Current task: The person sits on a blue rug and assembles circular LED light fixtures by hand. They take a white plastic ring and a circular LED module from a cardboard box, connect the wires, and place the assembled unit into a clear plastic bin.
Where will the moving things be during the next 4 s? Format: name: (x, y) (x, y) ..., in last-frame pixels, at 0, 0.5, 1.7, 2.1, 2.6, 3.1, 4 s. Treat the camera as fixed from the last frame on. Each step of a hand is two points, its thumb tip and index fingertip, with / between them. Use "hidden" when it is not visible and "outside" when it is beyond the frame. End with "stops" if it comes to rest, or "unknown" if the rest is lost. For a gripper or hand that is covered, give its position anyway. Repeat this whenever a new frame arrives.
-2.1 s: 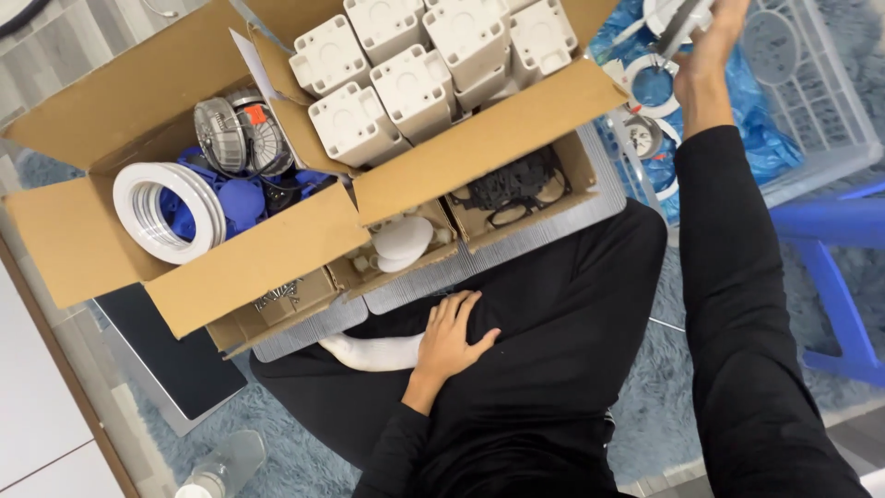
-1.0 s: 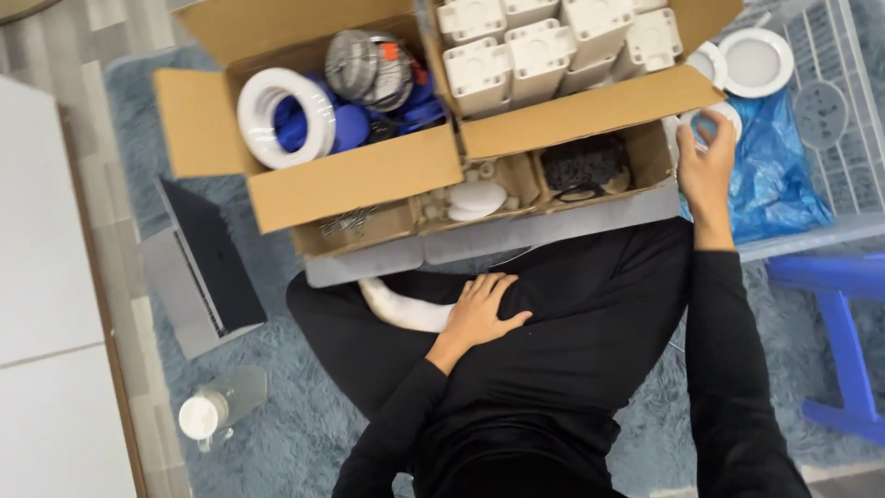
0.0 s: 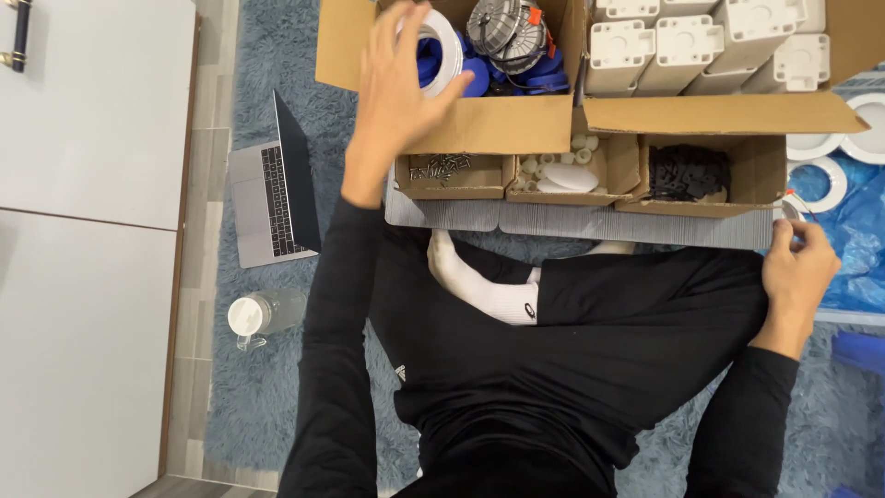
white plastic ring: (427, 53) (425, 46) (527, 149) (523, 151) (533, 157) stops
white diffuser disc: (570, 176) (570, 176) hidden (586, 172) (629, 198) (565, 219) (537, 156)
left hand: (467, 75)/(432, 11) (460, 59)/outside (548, 203)/(486, 170) (545, 206)/(482, 175) (554, 206)/(501, 167) (566, 266)/(553, 219) (547, 192)/(532, 159)
right hand: (785, 222)/(780, 226) (792, 235)/(779, 230) (537, 210)/(572, 195) (593, 180)/(600, 166) (656, 194)/(676, 195) (586, 222)/(601, 212) (549, 296)/(516, 284)

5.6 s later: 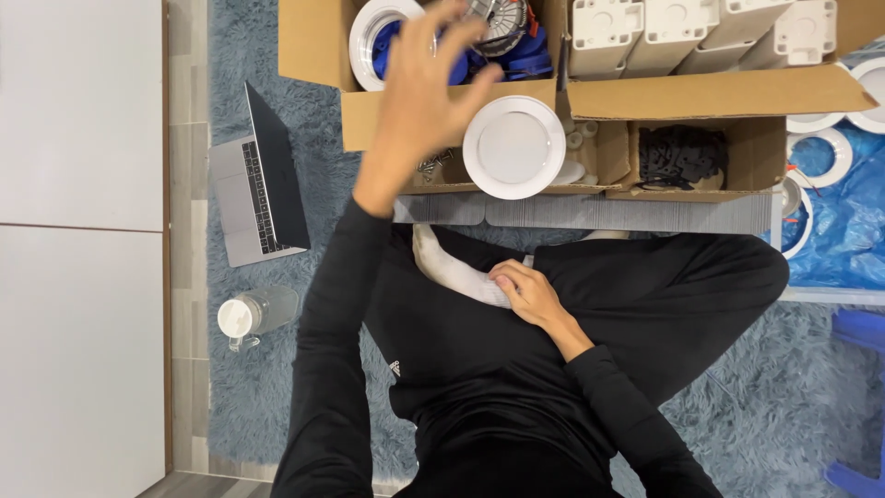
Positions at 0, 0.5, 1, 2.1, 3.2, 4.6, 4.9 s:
finned LED module with orange clips: (474, 14) (467, 7) outside (519, 258) (517, 149) stops
right hand: (499, 276)/(490, 278) (500, 271)/(490, 277) (502, 272)/(492, 279) (539, 270)/(563, 228) (545, 137)/(580, 151) (540, 139)/(574, 162) (541, 138)/(572, 160)

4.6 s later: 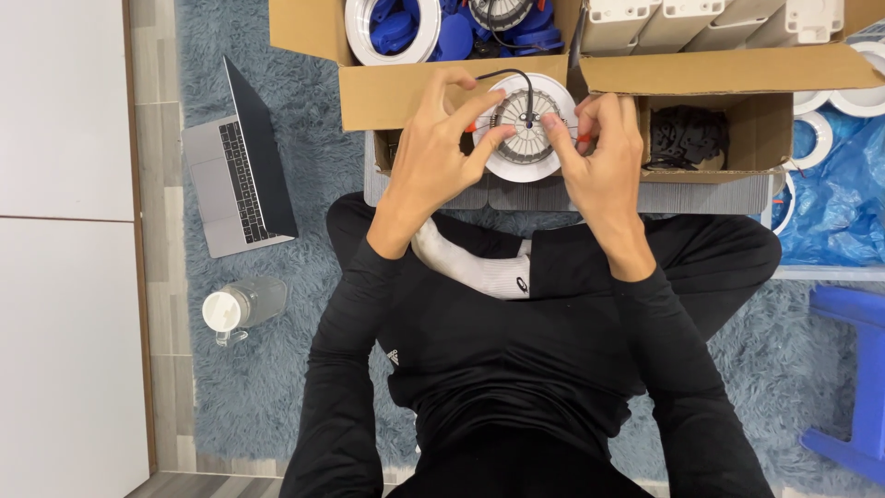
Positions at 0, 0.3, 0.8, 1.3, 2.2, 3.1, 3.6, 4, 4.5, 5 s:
white plastic ring: (526, 129) (526, 129) (532, 129) (568, 219) (566, 251) (586, 268) (590, 282) (660, 284) outside (838, 64)
white diffuser disc: hidden hidden hidden hidden hidden hidden (592, 283) (662, 284) outside (837, 64)
finned LED module with orange clips: (526, 125) (528, 125) (529, 126) (538, 222) (537, 250) (551, 273) (549, 272) (615, 271) (869, 161) hidden
left hand: (512, 127)/(503, 95) (527, 174)/(549, 96) (532, 163)/(540, 95) (548, 270)/(556, 175) (552, 299)/(538, 201) (563, 311)/(553, 236) (565, 308)/(563, 240) (593, 312)/(604, 263) (528, 274)/(521, 252) (534, 268)/(524, 252)
right hand: (550, 116)/(584, 139) (550, 115)/(583, 138) (550, 116)/(584, 136) (554, 317)/(617, 155) (547, 322)/(573, 194) (580, 310)/(568, 204) (615, 286)/(581, 228) (671, 285)/(667, 265) outside (826, 92)/(824, 95)

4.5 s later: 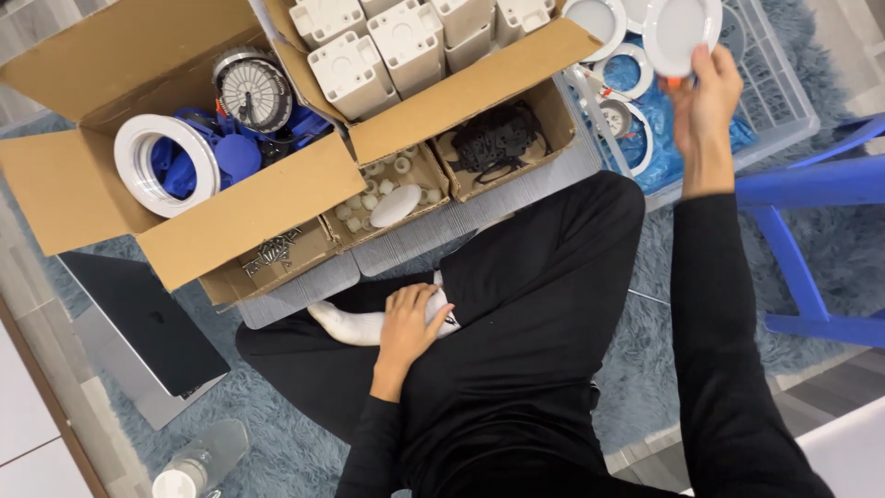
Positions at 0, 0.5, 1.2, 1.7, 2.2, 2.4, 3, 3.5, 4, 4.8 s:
white plastic ring: (682, 29) (607, 8) (634, 12) (634, 12) (634, 12) (634, 12) hidden hidden hidden hidden
white diffuser disc: (682, 29) (607, 9) (634, 4) (634, 4) (634, 4) hidden hidden hidden hidden hidden
white plastic ring: (166, 165) (166, 165) (166, 165) (166, 165) (175, 163) (189, 158) (199, 182) (274, 218) stops
right hand: (699, 49)/(687, 53) (626, 26)/(627, 28) outside (515, 57)/outside (189, 149)/(177, 113) (202, 131)/(204, 111) (242, 173)/(249, 175) (315, 235)/(314, 251) (372, 243)/(371, 233) (358, 252)/(384, 235)

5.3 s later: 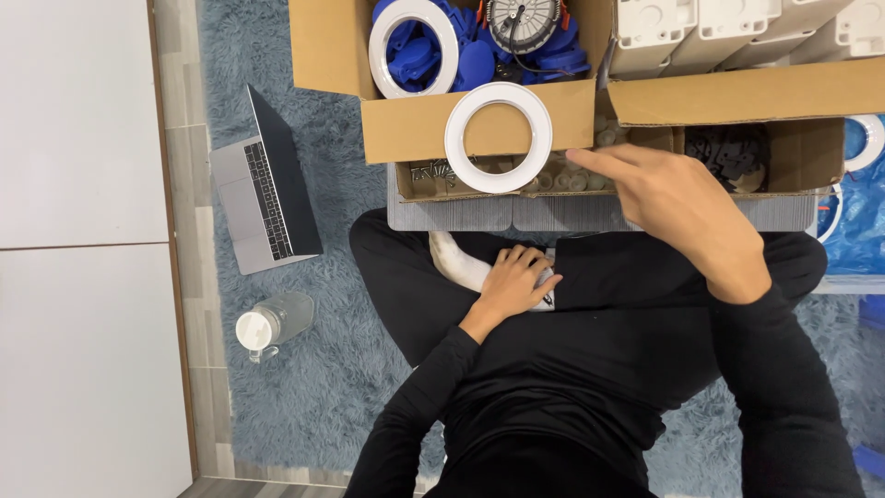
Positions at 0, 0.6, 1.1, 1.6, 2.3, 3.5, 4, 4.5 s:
white diffuser disc: hidden (607, 174) (567, 240) (488, 131) (493, 139) stops
left hand: (558, 277)/(548, 265) (569, 274)/(562, 261) (583, 261)/(587, 226) (513, 161)/(499, 113) (513, 170)/(502, 137) (522, 53)/(504, 6) unknown
right hand: (630, 177)/(574, 151) (629, 182)/(628, 179) (581, 241)/(580, 227) (541, 258)/(527, 263) (532, 258)/(522, 260) (530, 259)/(521, 260) stops

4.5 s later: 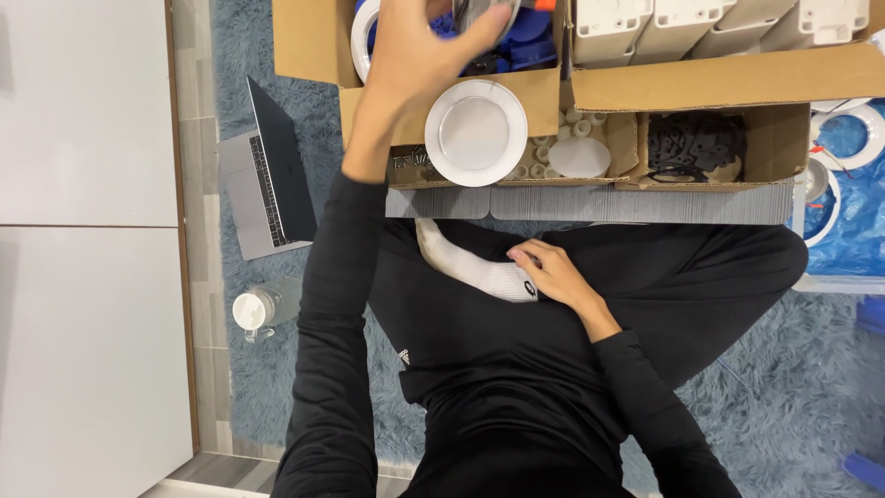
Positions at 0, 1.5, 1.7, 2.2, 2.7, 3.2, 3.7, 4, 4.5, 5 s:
white plastic ring: (476, 131) (476, 131) (476, 131) (476, 131) (476, 131) (476, 131) (484, 134) (490, 172) (529, 244) (531, 241)
finned LED module with orange clips: hidden (480, 135) (473, 128) (476, 129) (477, 130) (477, 130) (482, 137) (473, 178) (503, 245) (505, 242)
right hand: (515, 254)/(507, 255) (518, 129)/(526, 110) (503, 123)/(508, 112) (502, 126)/(510, 119) (502, 129)/(510, 123) (502, 129)/(513, 126) (501, 130)/(509, 121) (510, 193)/(519, 145) (512, 317)/(531, 180) (520, 313)/(526, 173)

